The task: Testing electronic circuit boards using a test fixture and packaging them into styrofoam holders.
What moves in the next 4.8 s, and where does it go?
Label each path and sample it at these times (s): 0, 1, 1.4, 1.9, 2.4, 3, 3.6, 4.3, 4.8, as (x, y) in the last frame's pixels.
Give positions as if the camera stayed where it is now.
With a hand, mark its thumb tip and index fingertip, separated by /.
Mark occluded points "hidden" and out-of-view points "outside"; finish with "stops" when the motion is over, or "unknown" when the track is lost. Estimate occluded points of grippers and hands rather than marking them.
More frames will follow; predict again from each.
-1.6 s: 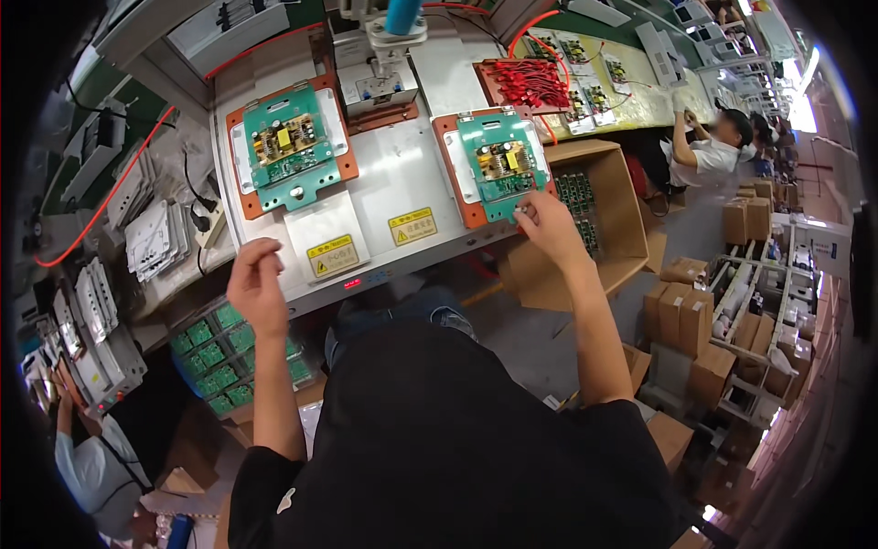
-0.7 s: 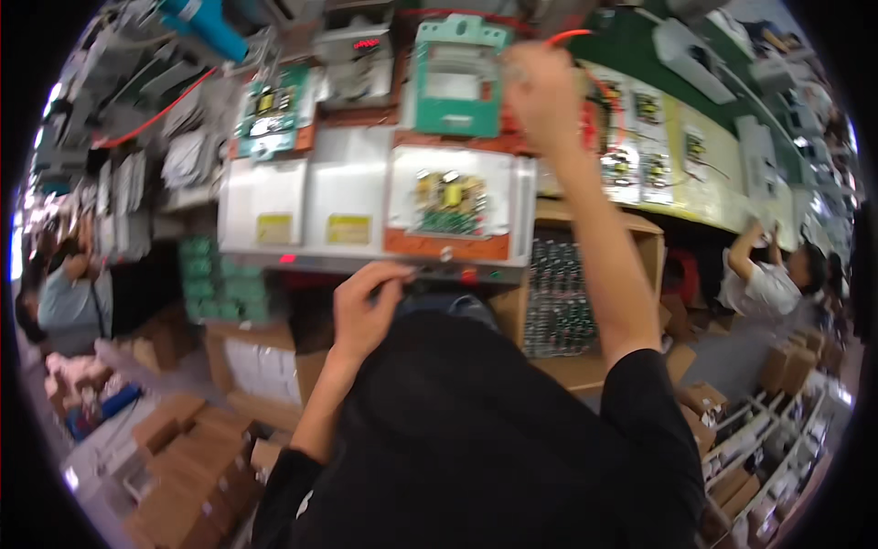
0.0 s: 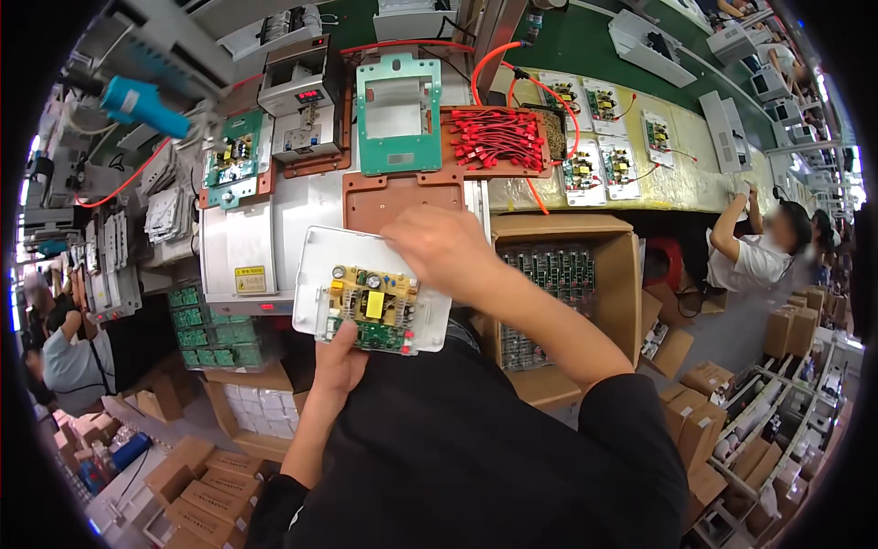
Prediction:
white housing with mounted circuit boards: (373, 291) (369, 276) (370, 268) (366, 264) (346, 246) (317, 277) (310, 276) (364, 249) (586, 253)
red connector wire: hidden hidden (524, 102) (551, 86) (464, 191) (419, 222) (404, 232) (422, 228) (607, 298)
left hand: (346, 324)/(347, 283) (345, 302)/(338, 266) (345, 290)/(340, 257) (345, 284)/(343, 251) (363, 277)/(336, 234) (373, 308)/(344, 265) (374, 320)/(362, 268) (377, 288)/(367, 253) (473, 317)/(483, 282)
right hand: (407, 242)/(401, 228) (522, 117)/(513, 106) (533, 88)/(525, 81) (548, 82)/(541, 73) (475, 176)/(463, 172) (438, 224)/(430, 212) (419, 242)/(418, 228) (436, 237)/(436, 227) (593, 287)/(597, 275)

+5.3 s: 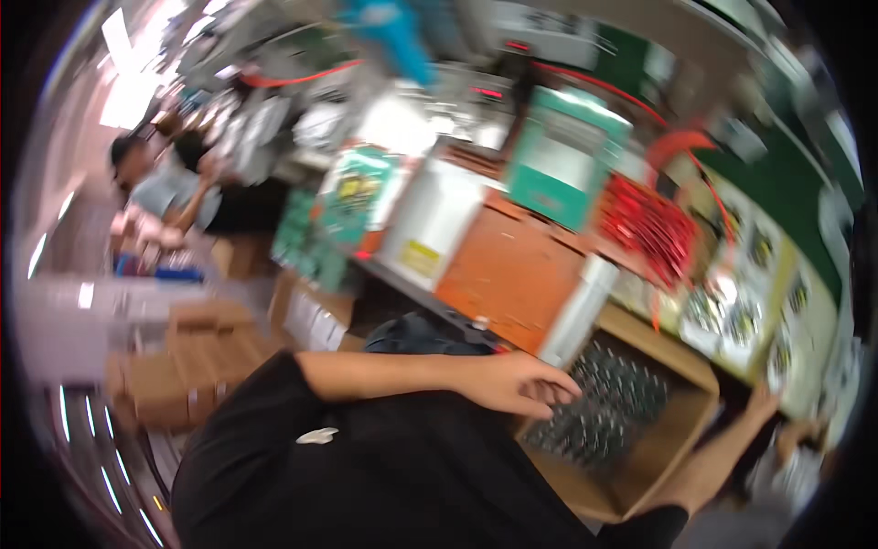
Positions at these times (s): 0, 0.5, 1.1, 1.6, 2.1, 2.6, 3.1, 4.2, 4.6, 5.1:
green hinged fixture lid: (565, 158) (565, 158) (565, 158) (565, 158) (565, 158) (565, 158) (565, 158) (565, 158) (565, 158) (566, 197)
white housing with mounted circuit boards: (782, 357) hidden hidden (768, 344) stops
white plastic housing plate: hidden (334, 127) (365, 134) (316, 103) (532, 267) (519, 252) (525, 282) stops
narrow green circuit board: hidden hidden hidden hidden hidden (585, 410) (601, 408) (548, 288) (536, 299) (522, 304)
left hand: (540, 413)/(569, 387) (361, 163)/(360, 153) (341, 129)/(332, 125) (278, 141)/(283, 141) (470, 249)/(462, 228) (477, 244)/(506, 211) (462, 251)/(478, 232) (529, 275)/(540, 264) (526, 293)/(532, 273) (544, 321)/(546, 310)
right hand: (774, 358)/(774, 350) (749, 398)/(752, 389) (681, 492)/(688, 485) (560, 372)/(578, 352) (607, 411)/(631, 398) (578, 406)/(580, 404) (591, 409)/(593, 412) (574, 295)/(578, 276) (609, 260)/(619, 234) (666, 186)/(667, 164)

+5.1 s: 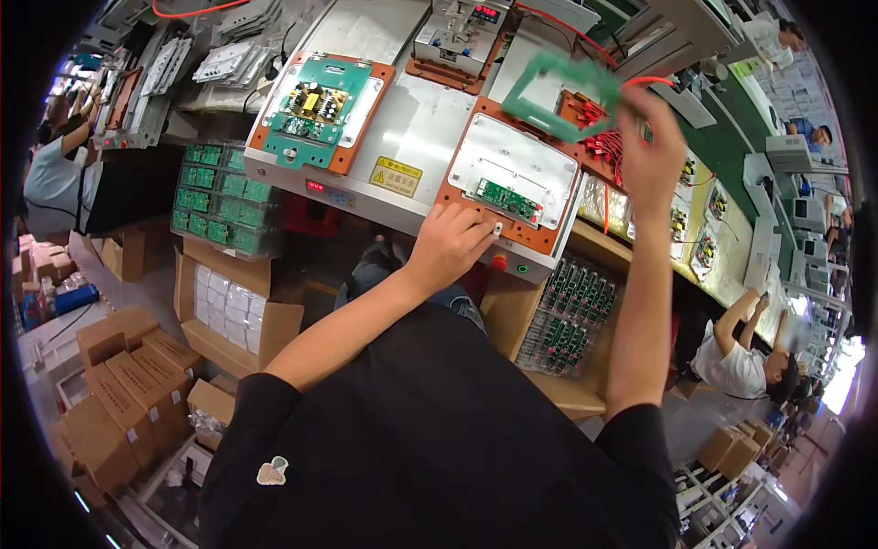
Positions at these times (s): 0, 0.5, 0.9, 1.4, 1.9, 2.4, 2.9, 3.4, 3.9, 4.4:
green hinged fixture lid: (560, 96) (523, 170) (531, 163) (560, 100) stops
green hinged fixture lid: (316, 110) (316, 110) (316, 110) (316, 110) (316, 110) (316, 110) (316, 110) (316, 110) (316, 110) (364, 102)
yellow power circuit board: hidden hidden hidden (249, 224) (236, 189) (529, 170) (531, 175) (564, 93) stops
left hand: (490, 239)/(493, 227) (485, 232)/(482, 218) (510, 230)/(516, 218) (291, 243)/(268, 230) (264, 230)/(277, 217) (485, 204)/(495, 169) (478, 191)/(488, 174) (427, 213)/(427, 182) (466, 236)/(464, 207) (392, 170)/(386, 164)
right hand: (618, 114)/(621, 96) (519, 249)/(513, 229) (583, 256)/(576, 240) (493, 274)/(469, 274) (389, 263)/(380, 238) (549, 227)/(564, 199) (515, 204)/(527, 182) (570, 228)/(584, 209) (594, 253)/(599, 239) (496, 223)/(489, 211)

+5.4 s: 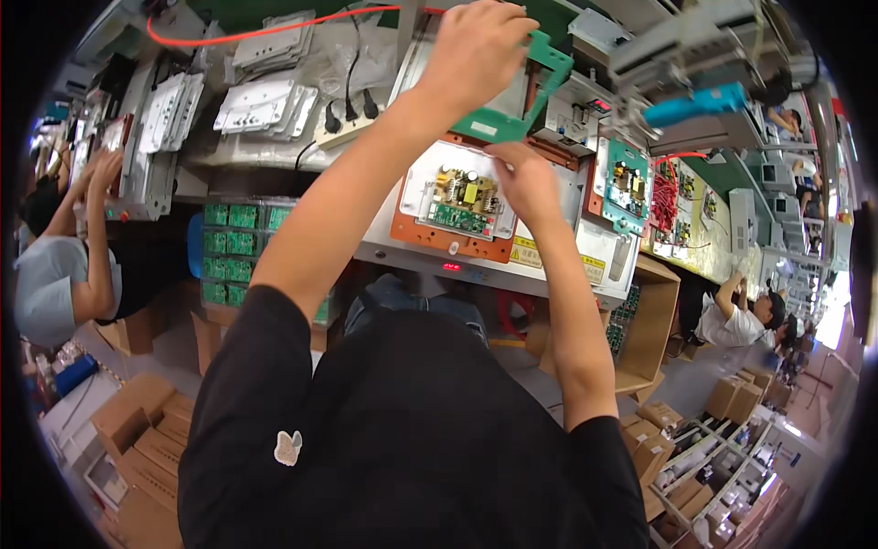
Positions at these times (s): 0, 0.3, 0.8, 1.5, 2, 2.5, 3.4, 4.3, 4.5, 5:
green hinged fixture lid: (510, 85) (481, 92) stops
white housing with mounted circuit boards: (461, 195) (470, 193) (483, 273) (591, 269) (682, 302) (692, 325) (632, 267) (700, 253) stops
red connector wire: hidden hidden hidden (615, 181) (577, 252) (579, 262) (549, 276) hidden hidden hidden
left hand: (536, 57)/(548, 41) (376, 261)/(383, 256) (392, 295)/(386, 246) (456, 282)/(433, 234) (511, 298)/(501, 247) (496, 289)/(505, 245) (487, 266)/(469, 221) (486, 316)/(495, 288) (488, 278)/(502, 247) (281, 137)/(287, 114)
right hand: (502, 167)/(497, 157) (452, 167)/(450, 161) (589, 215)/(586, 208) (613, 188)/(612, 183) (582, 258)/(568, 268) (582, 260)/(571, 285) (570, 255)/(557, 252) (647, 263)/(640, 258) (653, 291)/(650, 281) (647, 325)/(644, 323)

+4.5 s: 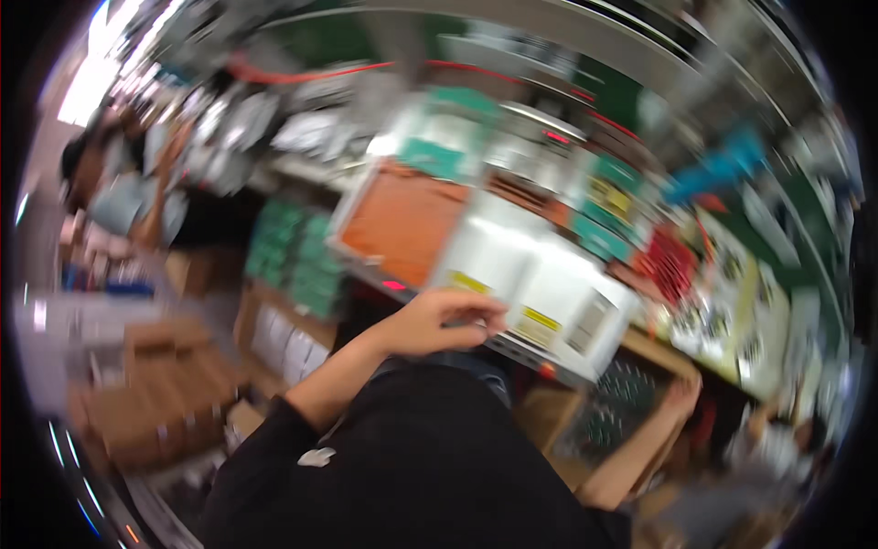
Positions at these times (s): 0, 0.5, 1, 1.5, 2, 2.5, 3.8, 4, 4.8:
white plastic housing plate: hidden (361, 136) (349, 146) (444, 216) (393, 200) (344, 161) (365, 182) (379, 183) (423, 213)
narrow green circuit board: hidden hidden hidden hidden hidden (581, 397) (583, 404) (593, 408) (557, 388)
left hand: (477, 332)/(502, 305) (350, 168)/(359, 149) (341, 160)/(343, 156) (413, 244)/(442, 231) (373, 237)/(399, 211) (331, 198)/(351, 173) (349, 211)/(368, 185) (359, 215)/(377, 189) (494, 355)/(532, 305)
right hand: (698, 391)/(697, 379) (679, 428)/(676, 425) (637, 449)/(640, 442) (601, 450)/(606, 443) (618, 435)/(622, 427) (573, 403)/(575, 401) (576, 406)/(577, 406) (586, 408)/(587, 404) (580, 362)/(571, 354)

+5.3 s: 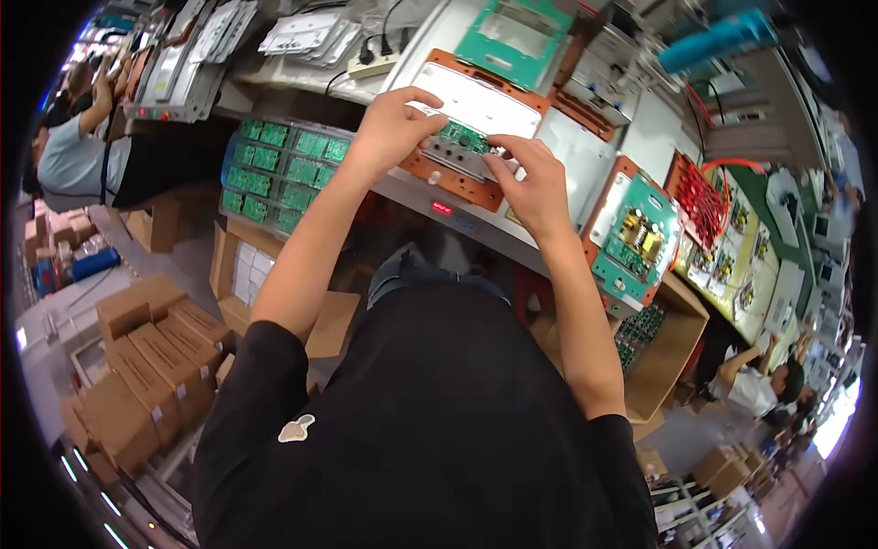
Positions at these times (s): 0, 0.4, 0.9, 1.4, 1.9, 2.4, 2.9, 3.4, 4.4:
green hinged fixture lid: (514, 38) (514, 38) (514, 38) (514, 38) (551, 47) (440, 105) (464, 125) (467, 117) (467, 117)
left hand: (446, 124)/(441, 112) (455, 142)/(452, 126) (460, 132)/(459, 118) (485, 132)/(478, 116) (511, 132)/(498, 117) (399, 122)/(403, 105) (469, 169)/(468, 157) (370, 147)/(362, 138) (316, 157)/(328, 143)
right hand: (492, 162)/(494, 144) (500, 178)/(502, 160) (520, 167)/(522, 147) (528, 125)/(525, 110) (574, 18)/(584, 3) (540, 160)/(526, 140) (508, 203)/(486, 175) (557, 229)/(540, 218) (462, 241)/(463, 204)

